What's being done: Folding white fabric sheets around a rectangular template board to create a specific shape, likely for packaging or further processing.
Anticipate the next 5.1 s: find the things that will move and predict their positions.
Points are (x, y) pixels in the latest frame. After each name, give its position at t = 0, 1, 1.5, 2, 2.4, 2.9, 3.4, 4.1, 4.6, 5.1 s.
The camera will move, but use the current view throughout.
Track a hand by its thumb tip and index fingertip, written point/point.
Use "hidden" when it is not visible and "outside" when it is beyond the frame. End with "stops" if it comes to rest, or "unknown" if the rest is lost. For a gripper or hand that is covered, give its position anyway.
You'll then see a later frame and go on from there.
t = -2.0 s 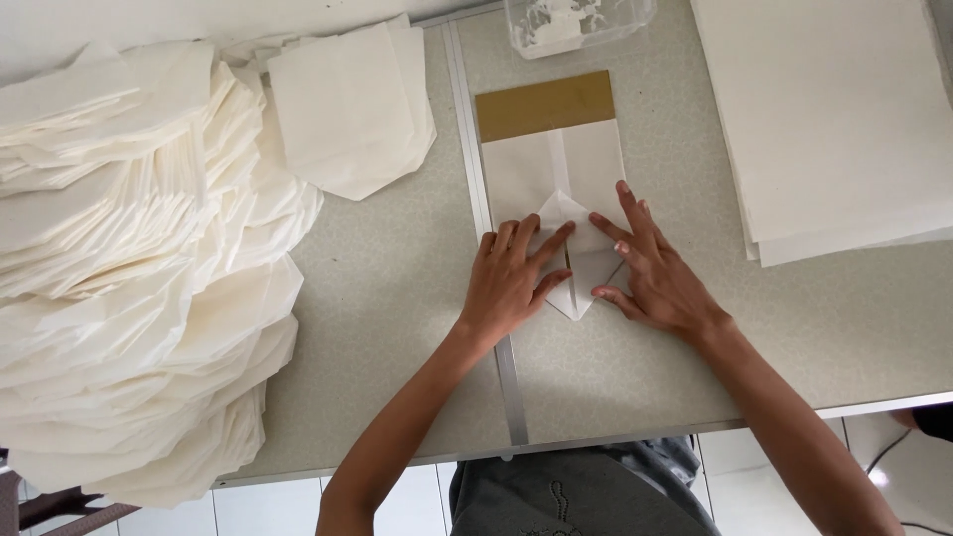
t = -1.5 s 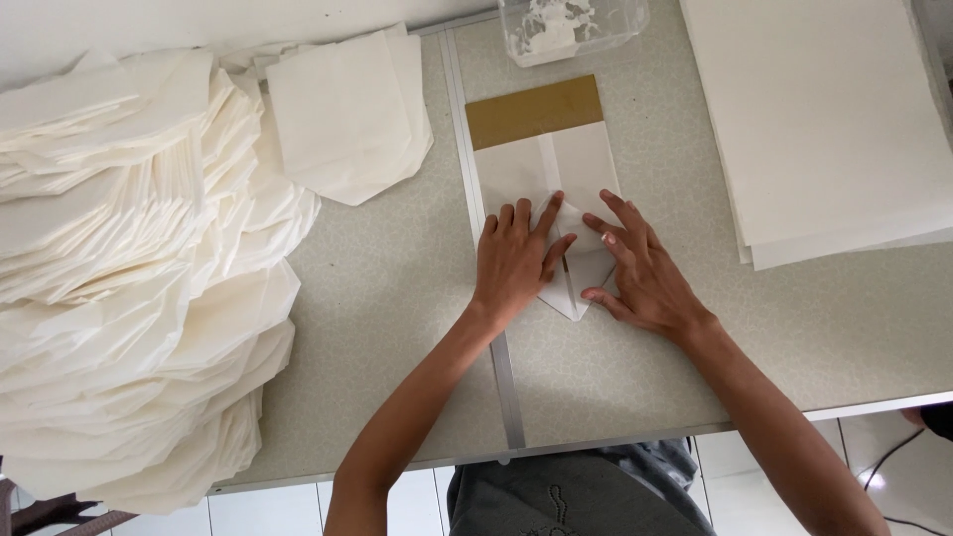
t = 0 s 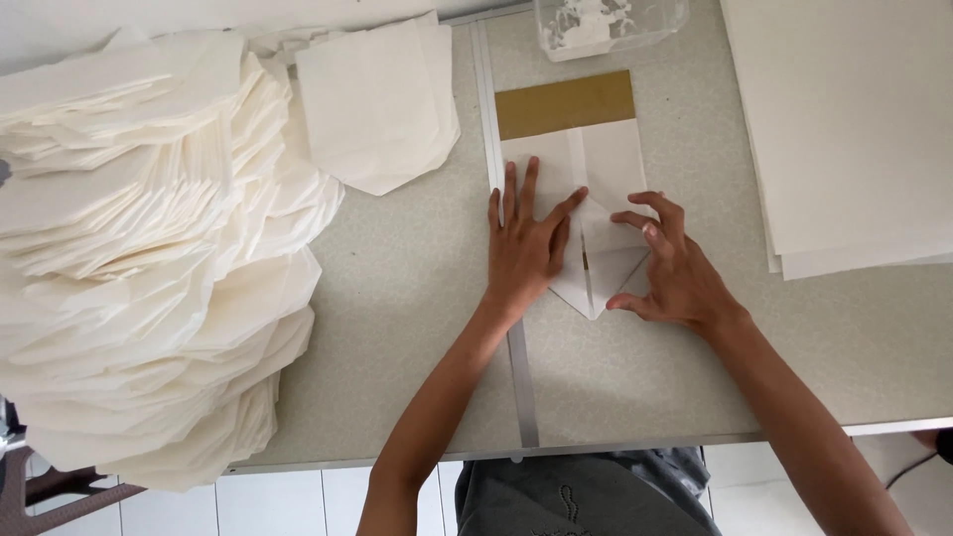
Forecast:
left hand: (567, 219)/(586, 191) (569, 221)/(587, 192) (561, 216)/(572, 188) (559, 218)/(566, 201) (556, 222)/(572, 199) (527, 256)/(546, 233) (526, 248)/(550, 226) (528, 240)/(560, 215) (527, 255)/(538, 236) (548, 276)/(541, 236)
right hand: (601, 309)/(639, 230) (590, 290)/(619, 219) (565, 287)/(589, 219) (562, 282)/(577, 214) (560, 278)/(574, 208) (556, 283)/(567, 201) (555, 282)/(570, 200) (554, 280)/(574, 195) (557, 270)/(574, 190) (555, 270)/(572, 191)

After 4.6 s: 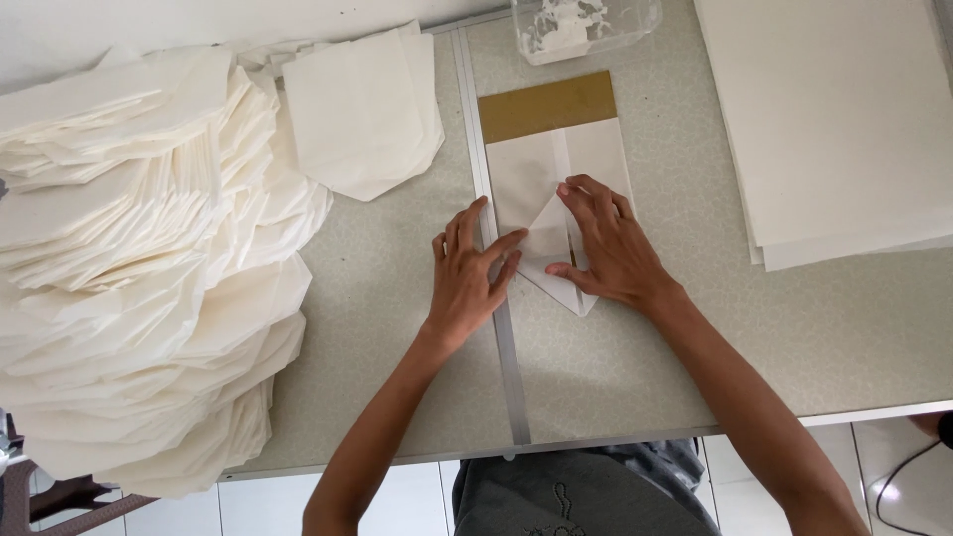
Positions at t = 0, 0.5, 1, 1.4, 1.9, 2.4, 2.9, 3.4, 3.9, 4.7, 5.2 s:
left hand: (513, 255)/(523, 236) (534, 275)/(526, 236) (575, 312)/(524, 233) (602, 306)/(535, 210) (586, 230)/(589, 181) (587, 232)/(550, 160) (590, 233)/(558, 170) (591, 234)/(563, 164) (588, 230)/(563, 168) (583, 233)/(539, 172) (588, 231)/(545, 165)
right hand: (542, 268)/(555, 189) (541, 268)/(553, 190) (553, 266)/(554, 190) (592, 255)/(570, 176) (608, 221)/(656, 145) (596, 237)/(629, 162) (643, 216)/(651, 162) (683, 217)/(634, 190) (590, 218)/(580, 190) (580, 223)/(576, 202) (596, 200)/(589, 181)

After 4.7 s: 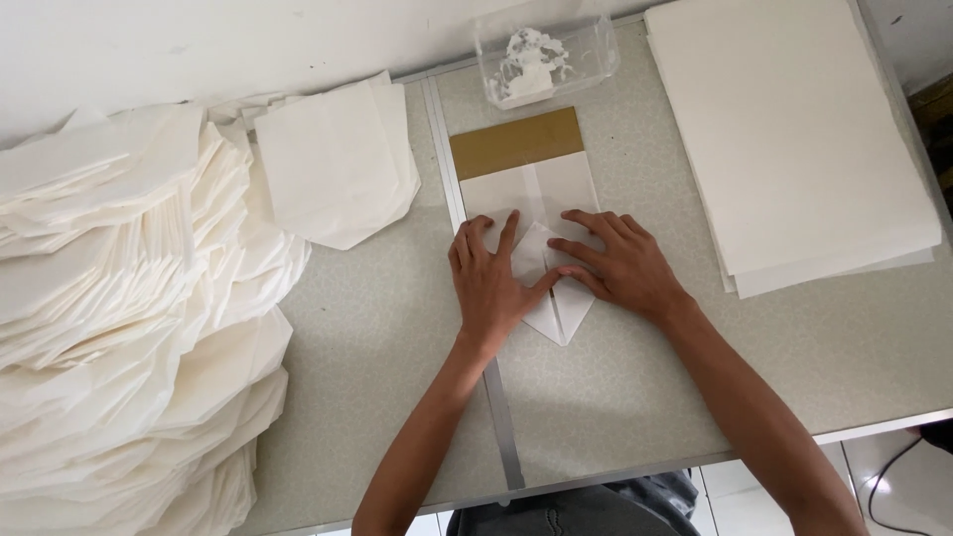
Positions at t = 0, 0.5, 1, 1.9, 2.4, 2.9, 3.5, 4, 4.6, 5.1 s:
left hand: (563, 274)/(516, 216) (567, 272)/(521, 210) (562, 267)/(521, 208) (560, 274)/(520, 205) (556, 275)/(521, 204) (556, 277)/(521, 206) (533, 271)/(524, 250) (521, 266)/(523, 255) (520, 265)/(522, 261) (542, 289)/(543, 266)
right hand: (559, 266)/(554, 245) (573, 243)/(565, 225) (533, 113)/(515, 79) (545, 271)/(528, 247) (541, 268)/(530, 247) (543, 270)/(526, 246) (571, 264)/(567, 206) (569, 262)/(566, 211) (573, 267)/(561, 227) (578, 272)/(562, 239)

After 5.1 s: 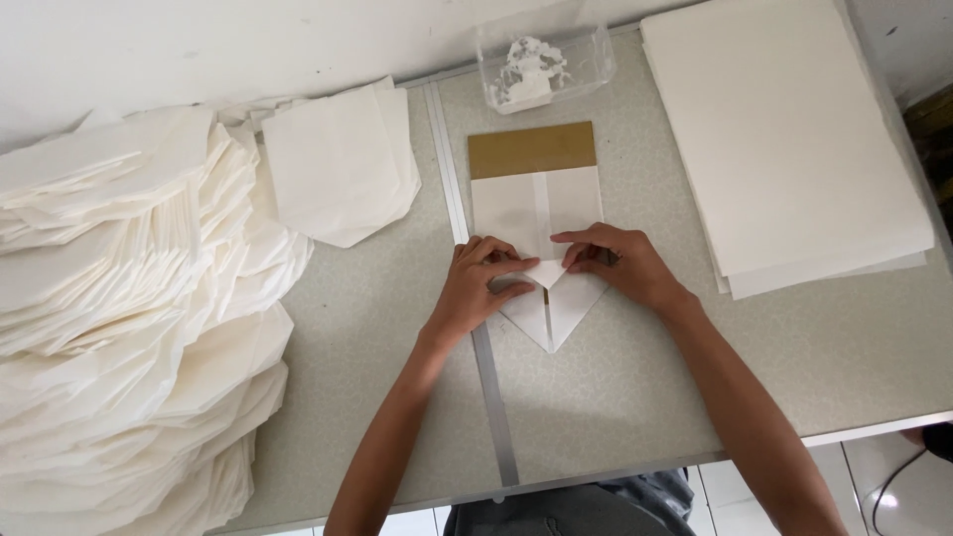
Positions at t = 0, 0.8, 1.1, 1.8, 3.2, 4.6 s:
left hand: (535, 288)/(536, 266) (532, 289)/(533, 272) (534, 290)/(534, 275) (552, 295)/(542, 254) (558, 290)/(541, 266) (554, 282)/(545, 251)
right hand: (571, 271)/(554, 238) (572, 267)/(553, 244) (557, 265)/(549, 223) (551, 266)/(546, 222) (553, 276)/(547, 225) (553, 262)/(552, 216)

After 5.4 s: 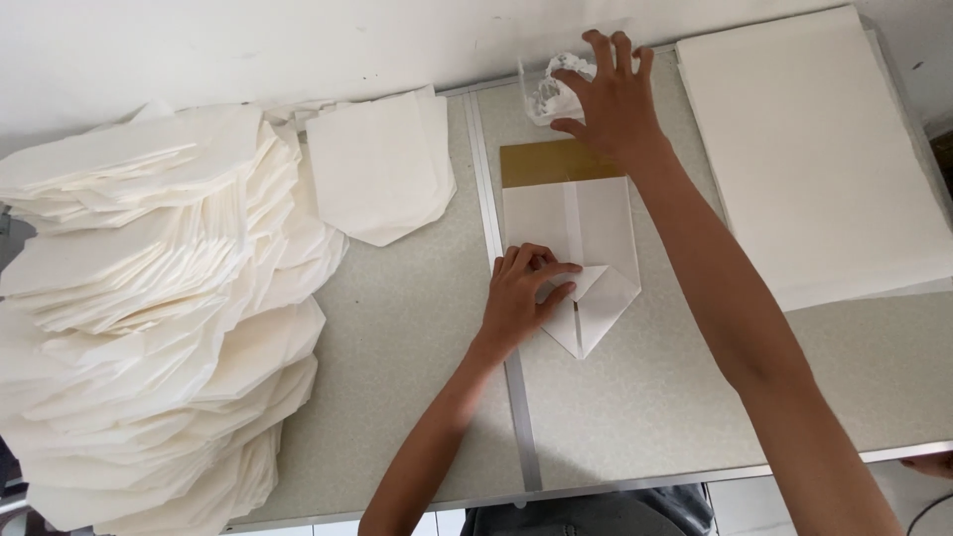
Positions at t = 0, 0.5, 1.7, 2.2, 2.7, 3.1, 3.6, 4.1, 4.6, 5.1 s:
right hand: (554, 125)/(560, 74) (546, 128)/(563, 76) (600, 294)/(588, 274) (598, 354)/(590, 337) (569, 370)/(569, 342) (592, 284)/(584, 265) (524, 144)/(542, 97) (527, 129)/(533, 115) (569, 167)/(572, 132) (575, 356)/(567, 332)

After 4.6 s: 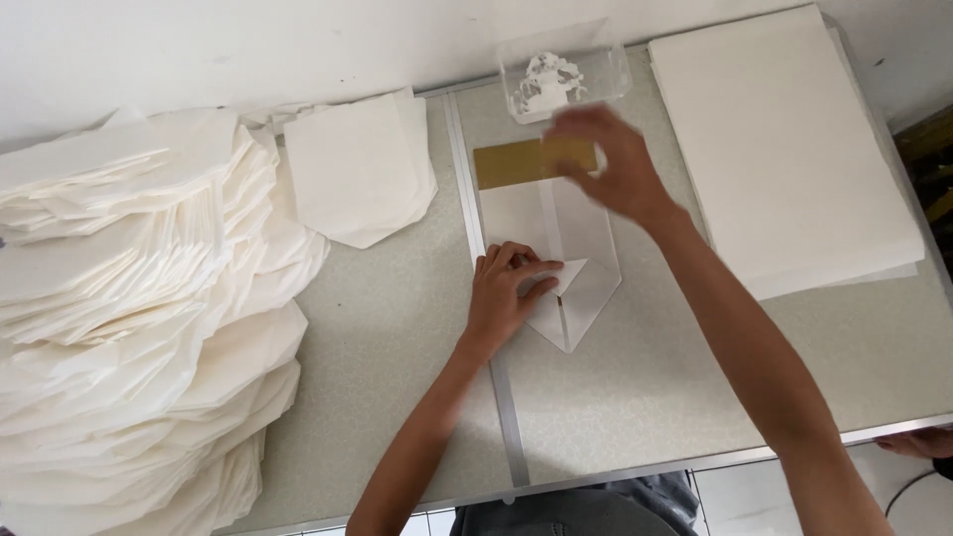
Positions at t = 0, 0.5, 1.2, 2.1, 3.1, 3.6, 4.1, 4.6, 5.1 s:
left hand: (555, 278)/(558, 265) (557, 277)/(559, 265) (557, 278)/(559, 266) (536, 329)/(531, 324) (524, 309)/(526, 309) (529, 314)/(531, 319) (525, 312)/(528, 320) (537, 323)/(534, 324) (543, 335)/(539, 330)
right hand: (548, 164)/(549, 129) (560, 351)/(551, 328) (558, 365)/(551, 343) (603, 318)/(588, 306) (592, 313)/(587, 307) (601, 313)/(601, 314) (597, 309)/(591, 307) (592, 312)/(583, 301) (591, 322)/(579, 303)

